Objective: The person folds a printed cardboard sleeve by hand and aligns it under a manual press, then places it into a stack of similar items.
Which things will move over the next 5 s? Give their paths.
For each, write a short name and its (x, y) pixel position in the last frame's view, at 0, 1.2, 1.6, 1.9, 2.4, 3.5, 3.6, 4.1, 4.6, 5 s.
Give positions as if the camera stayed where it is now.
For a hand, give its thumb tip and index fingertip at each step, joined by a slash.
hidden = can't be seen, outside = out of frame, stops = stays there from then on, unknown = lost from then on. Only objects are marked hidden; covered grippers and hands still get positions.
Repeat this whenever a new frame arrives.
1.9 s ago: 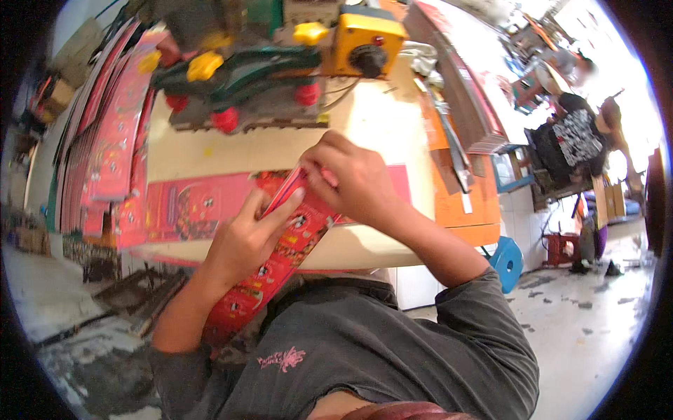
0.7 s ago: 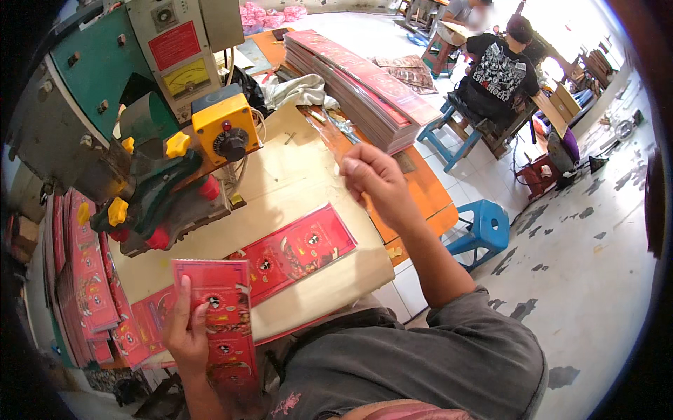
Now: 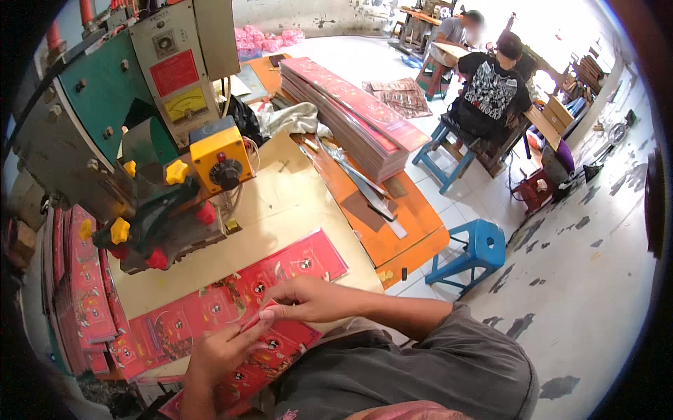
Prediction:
red printed cardboard sleeve: (250, 367) (245, 294) (239, 300) (238, 300) (240, 301) (235, 294) (237, 292) (238, 292) (232, 292) (232, 295)
bundle of red printed sleeves: (233, 300) (233, 300) (233, 300) (240, 313) (244, 314) (233, 287) (235, 284) (239, 283) (231, 285) (230, 287)
left hand: (262, 349)/(266, 320) (217, 330)/(193, 287) (140, 325)/(126, 319) (133, 334)/(123, 342) (142, 334)/(131, 342) (108, 344)/(111, 333) (109, 343)/(112, 332) (108, 341)/(110, 329) (116, 340)/(115, 336) (119, 344)/(108, 337)
right hand: (269, 318)/(272, 316) (339, 230)/(347, 229) (333, 250)/(341, 238) (335, 249)/(342, 232) (330, 255)/(335, 250) (335, 246)/(329, 229) (344, 242)/(340, 228) (351, 236)/(351, 233) (365, 223)/(366, 221) (361, 238)/(357, 235)

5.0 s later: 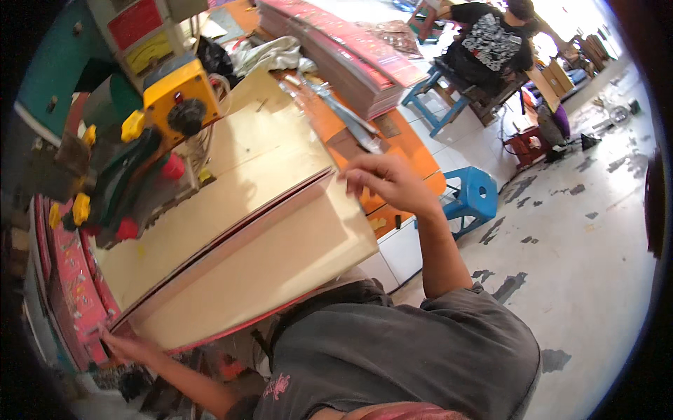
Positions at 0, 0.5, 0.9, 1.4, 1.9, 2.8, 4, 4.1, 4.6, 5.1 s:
red printed cardboard sleeve: (216, 250) (216, 252) (215, 249) (218, 252) (216, 251) (256, 239) (345, 142) (355, 130) (386, 31) (355, 23)
bundle of red printed sleeves: (212, 243) (212, 246) (212, 245) (215, 245) (213, 247) (252, 243) (343, 143) (353, 131) (386, 31) (355, 23)
left hand: (111, 325)/(100, 320) (102, 327)/(109, 313) (101, 326)/(104, 314) (101, 322)/(107, 311) (100, 324)/(109, 310) (121, 309)/(125, 299) (283, 273)/(279, 244) (310, 273)/(307, 243) (273, 276)/(270, 256) (270, 274)/(269, 257)
right hand: (352, 183)/(347, 179) (318, 192)/(305, 170) (322, 182)/(309, 175) (373, 175)/(362, 182) (323, 190)/(326, 149) (389, 150)/(370, 142) (369, 176)/(369, 144) (377, 157)/(375, 126) (404, 18)/(397, 14) (373, 10)/(370, 11)

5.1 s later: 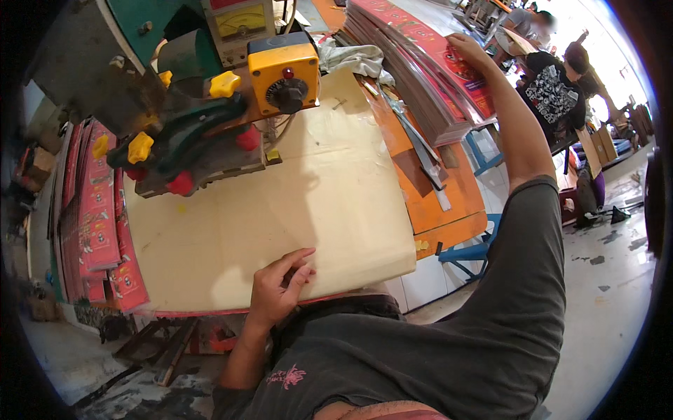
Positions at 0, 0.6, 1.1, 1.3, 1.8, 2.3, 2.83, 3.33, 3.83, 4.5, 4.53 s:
red printed cardboard sleeve: (429, 47) (420, 57) (420, 55) (417, 51) (411, 46) (407, 45) (408, 43) (404, 41) (414, 46) (418, 54) (418, 54)
bundle of red printed sleeves: (429, 47) (417, 59) (417, 57) (414, 54) (407, 49) (404, 48) (405, 46) (401, 44) (410, 49) (415, 56) (415, 57)
right hand: (448, 38)/(444, 39) (430, 53)/(443, 47) (421, 74)/(440, 44) (421, 76)/(441, 44) (411, 70)/(433, 43) (406, 67)/(433, 37) (420, 65)/(445, 37) (418, 70)/(440, 39) (414, 71)/(440, 41) (464, 114)/(458, 75) (465, 119)/(459, 78)

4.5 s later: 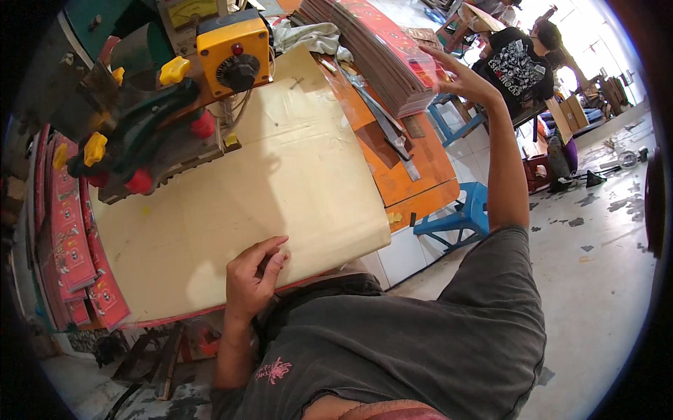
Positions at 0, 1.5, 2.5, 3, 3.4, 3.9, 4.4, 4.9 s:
red printed cardboard sleeve: (381, 27) (342, 27) stops
red printed cardboard sleeve: (68, 215) (68, 215) (63, 200) (53, 245) (63, 277) (116, 295) (212, 271) (189, 224)
left hand: (281, 254)/(283, 239) (84, 228)/(77, 223) (83, 232)/(51, 226) (75, 299)/(40, 289) (123, 355)/(89, 361) (150, 347)/(104, 355) (160, 331)/(114, 299) (91, 288)/(85, 269)
right hand: (433, 89)/(425, 50) (366, 170)/(355, 145) (316, 233)/(289, 218) (312, 233)/(286, 221) (295, 237)/(277, 232) (270, 239)/(226, 185) (354, 204)/(333, 182) (366, 199)/(350, 192)

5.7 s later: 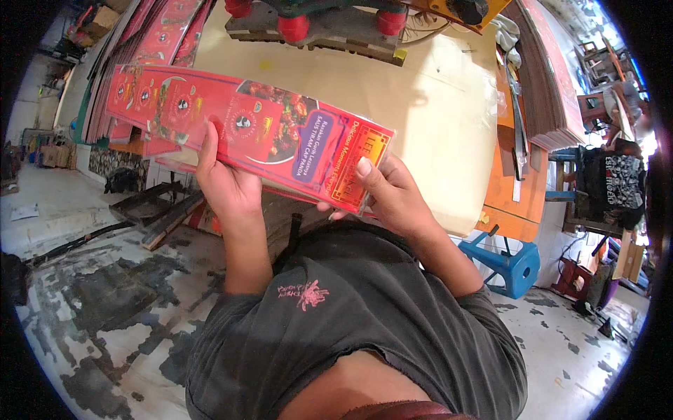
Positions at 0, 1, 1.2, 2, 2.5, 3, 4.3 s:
red printed cardboard sleeve: (226, 121) (216, 108) (215, 106) (262, 104) (318, 108) (334, 119) (278, 175)
left hand: (206, 127)/(213, 109) (242, 124)/(252, 101) (246, 124)/(257, 102) (243, 119)/(246, 103) (168, 130)/(167, 119) (158, 145)/(153, 128) (141, 252)/(146, 237)
right hand: (358, 163)/(337, 157) (339, 178)/(316, 168) (338, 178)/(316, 168) (414, 165)/(404, 160) (516, 162)/(506, 165) (531, 160)/(527, 153) (414, 146)/(415, 128)

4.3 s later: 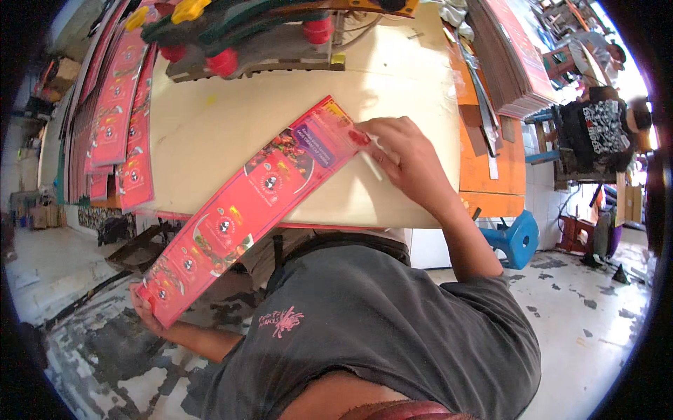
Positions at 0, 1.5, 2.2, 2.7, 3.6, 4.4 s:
red printed cardboard sleeve: (247, 205) (220, 203) (247, 216) (252, 205) stops
left hand: (141, 300)/(142, 284) (249, 158)/(245, 121) (269, 151)/(245, 119) (281, 142)/(256, 98) stops
right hand: (373, 149)/(369, 130) (298, 134)/(288, 99) (298, 133)/(286, 104) (301, 128)/(292, 99) stops

